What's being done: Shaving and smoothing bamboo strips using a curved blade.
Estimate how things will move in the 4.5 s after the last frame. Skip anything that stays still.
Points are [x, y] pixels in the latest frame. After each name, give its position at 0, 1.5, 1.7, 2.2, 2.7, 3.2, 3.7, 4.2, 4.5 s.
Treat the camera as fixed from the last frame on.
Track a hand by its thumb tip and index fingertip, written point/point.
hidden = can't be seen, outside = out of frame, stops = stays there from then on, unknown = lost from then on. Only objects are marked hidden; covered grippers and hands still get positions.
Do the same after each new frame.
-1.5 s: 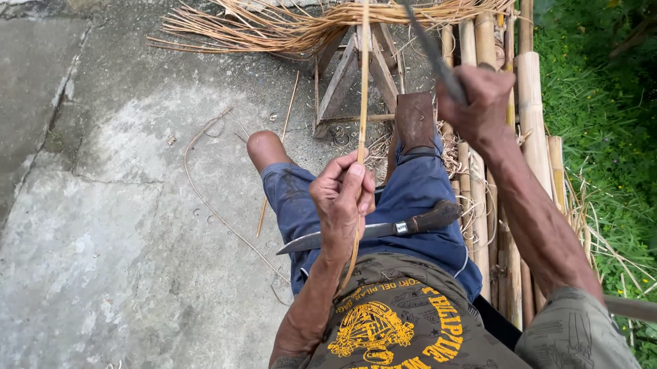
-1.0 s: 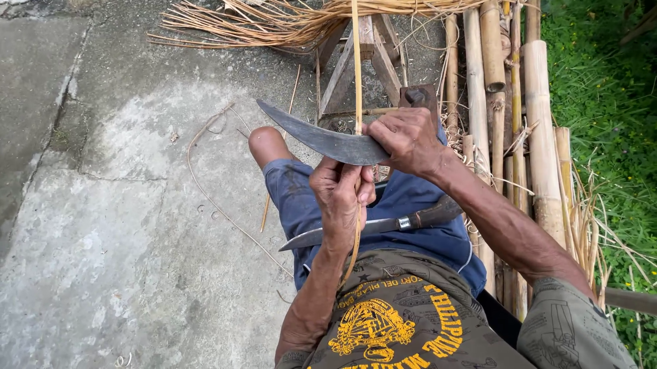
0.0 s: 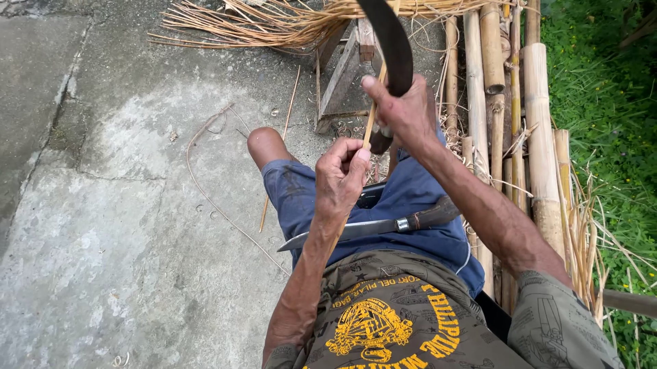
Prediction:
curved blade with dark handle: [397, 64] [420, 133] [428, 132] [495, 81] [430, 116] [481, 110] [521, 118] [513, 130] [502, 104]
long thin bamboo strip: [370, 125] [439, 110] [450, 108] [299, 73] [351, 134] [334, 144] [337, 166] [254, 174] [269, 165]
left hand: [365, 151]/[367, 153] [422, 147]/[426, 151] [432, 147]/[434, 153] [299, 79]/[309, 81] [352, 139]/[355, 144] [336, 154]/[337, 156] [329, 180]/[334, 183] [227, 219]/[228, 221] [259, 204]/[262, 206]
right hand: [365, 80]/[378, 100] [435, 130]/[446, 123] [445, 117]/[461, 120] [467, 93]/[471, 109] [426, 135]/[430, 143] [460, 128]/[458, 138] [495, 122]/[493, 130] [487, 136]/[487, 140] [479, 109]/[481, 115]

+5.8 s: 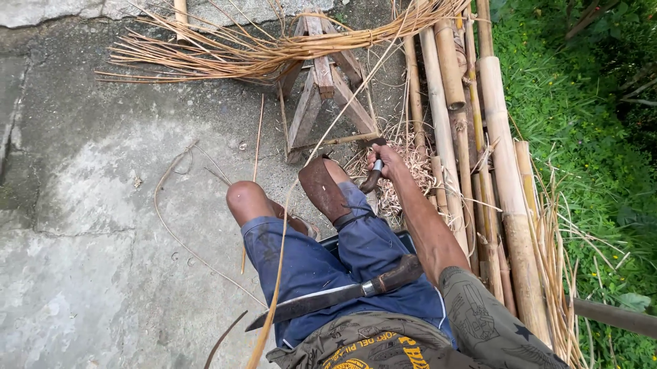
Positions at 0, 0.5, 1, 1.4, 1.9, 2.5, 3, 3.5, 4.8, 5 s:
curved blade with dark handle: [379, 156] [350, 98] [393, 95] [437, 93] [438, 134] [412, 156] [359, 185] [371, 181] [461, 115] [423, 172]
long thin bamboo strip: hidden hidden [278, 163] [282, 142] [302, 156] [346, 163] [361, 156] [375, 162] [357, 181] [358, 180]
right hand: [375, 143]/[372, 150] [349, 99]/[336, 105] unknown

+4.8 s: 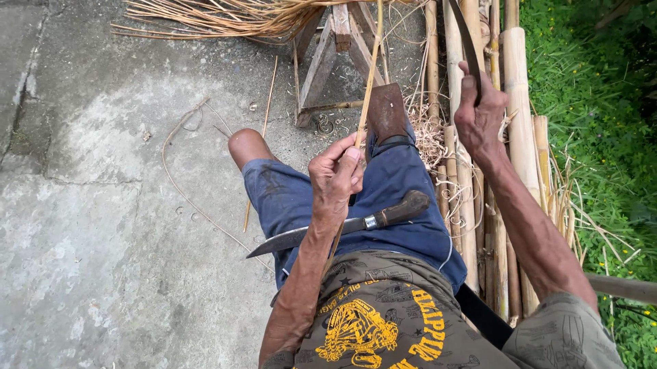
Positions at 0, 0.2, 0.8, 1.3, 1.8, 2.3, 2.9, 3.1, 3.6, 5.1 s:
curved blade with dark handle: [471, 59] [431, 112] [364, 142] [451, 86] [378, 148] [478, 81] [369, 143] [378, 139] [364, 153] [433, 82]
left hand: [356, 150]/[361, 135] [361, 148]/[365, 133] [365, 148]/[367, 150] [362, 158]/[364, 139] [364, 154]/[368, 153] [354, 161]/[357, 142] [362, 151]/[366, 153] [364, 156]/[365, 155] [362, 157]/[366, 153] [363, 107]/[370, 96]
right hand: [462, 77]/[457, 70] [425, 108]/[418, 88] [396, 149]/[376, 118] [459, 87]/[454, 88] [408, 159]/[393, 123] [471, 74]/[468, 76] [401, 150]/[384, 126] [416, 130]/[403, 117] [393, 156]/[380, 135] [420, 98]/[412, 107]

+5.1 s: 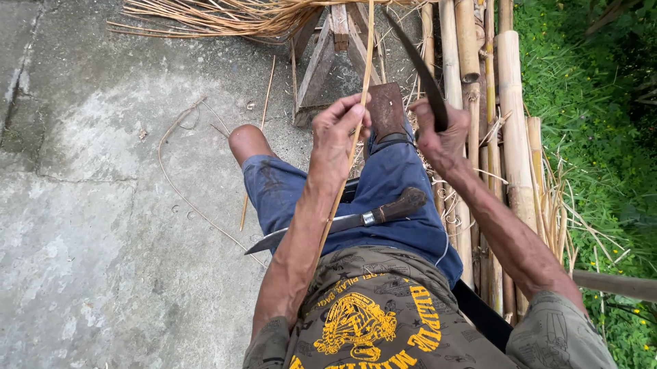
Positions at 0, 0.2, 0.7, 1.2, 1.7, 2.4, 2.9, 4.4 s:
curved blade with dark handle: [431, 87] [391, 91] [417, 51] [363, 152] [403, 106] [362, 150] [400, 128] [403, 141]
long thin bamboo strip: [362, 108] [372, 107] [370, 135] [368, 120] [381, 131] [368, 119] [371, 120] [376, 129]
left hand: [362, 110]/[369, 100] [373, 83]/[378, 73] [354, 190]/[361, 182] [360, 163]/[362, 163] [366, 184]/[371, 181] [361, 168]/[368, 163] [357, 177]/[360, 157] [365, 179]/[367, 160]
right hand: [418, 103]/[410, 111] [375, 111]/[375, 123] [388, 59]/[392, 72] [382, 153]/[379, 145] [419, 117]/[419, 119] [386, 155]/[381, 137] [422, 126]/[422, 132] [389, 147]/[381, 119]

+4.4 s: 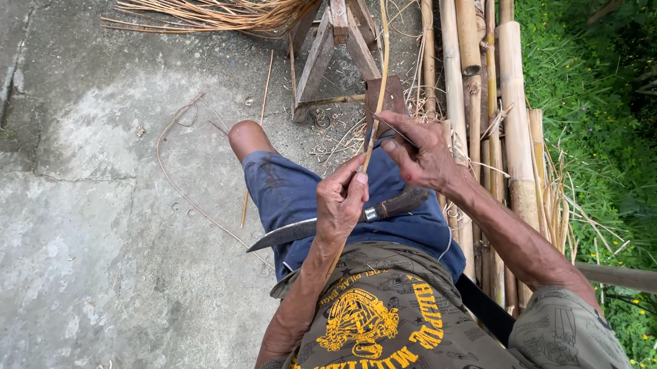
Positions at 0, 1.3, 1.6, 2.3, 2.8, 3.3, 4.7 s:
curved blade with dark handle: [402, 134] [391, 113] [390, 103] [421, 37] [363, 146] [375, 158] [371, 140]
long thin bamboo strip: [376, 123] [367, 123] [370, 123] [376, 129] [368, 116] [381, 124] [373, 107]
left hand: [364, 173]/[367, 154] [358, 164]/[361, 147] [360, 163]/[363, 145] [356, 191]/[361, 190] [362, 158]/[365, 157] [372, 174]/[376, 168] [362, 158]/[364, 145]
right hand: [389, 141]/[381, 113] [383, 134]/[377, 129] [377, 128]/[377, 133] [396, 45]/[402, 58] [384, 147]/[384, 140] [393, 159]/[391, 143] [399, 143]/[401, 132]

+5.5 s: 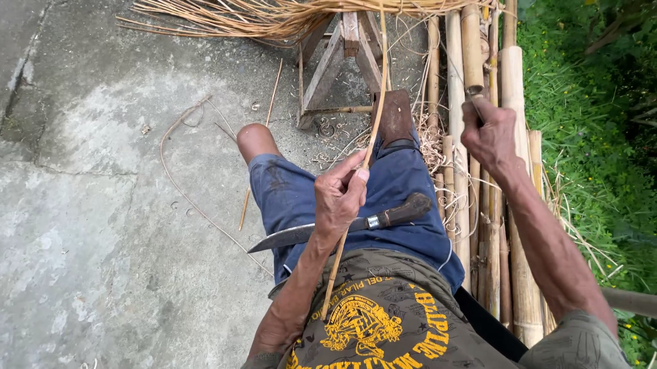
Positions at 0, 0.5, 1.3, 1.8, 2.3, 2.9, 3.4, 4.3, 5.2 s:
curved blade with dark handle: [470, 97] [414, 72] [373, 149] [363, 168] [373, 169] [392, 158] [397, 159] [425, 110] [354, 149]
long thin bamboo strip: [377, 121] [382, 130] [377, 109] [370, 108] [385, 98] [389, 94] [411, 94] [299, 98] [311, 71]
left hand: [366, 172]/[367, 150] [372, 170]/[378, 168] [360, 176]/[369, 169] [363, 177]/[367, 187] [371, 178]/[378, 186] [370, 174]/[372, 180] [385, 185]/[388, 188] [313, 161]/[320, 159] [342, 139]/[344, 141]
right hand: [473, 106]/[468, 118] [387, 85]/[393, 101] [383, 155]/[375, 144] [385, 178]/[386, 156] [390, 154]/[392, 144] [415, 157]/[420, 151] [428, 137]/[432, 134] [420, 108]/[423, 92] [372, 167]/[362, 139]

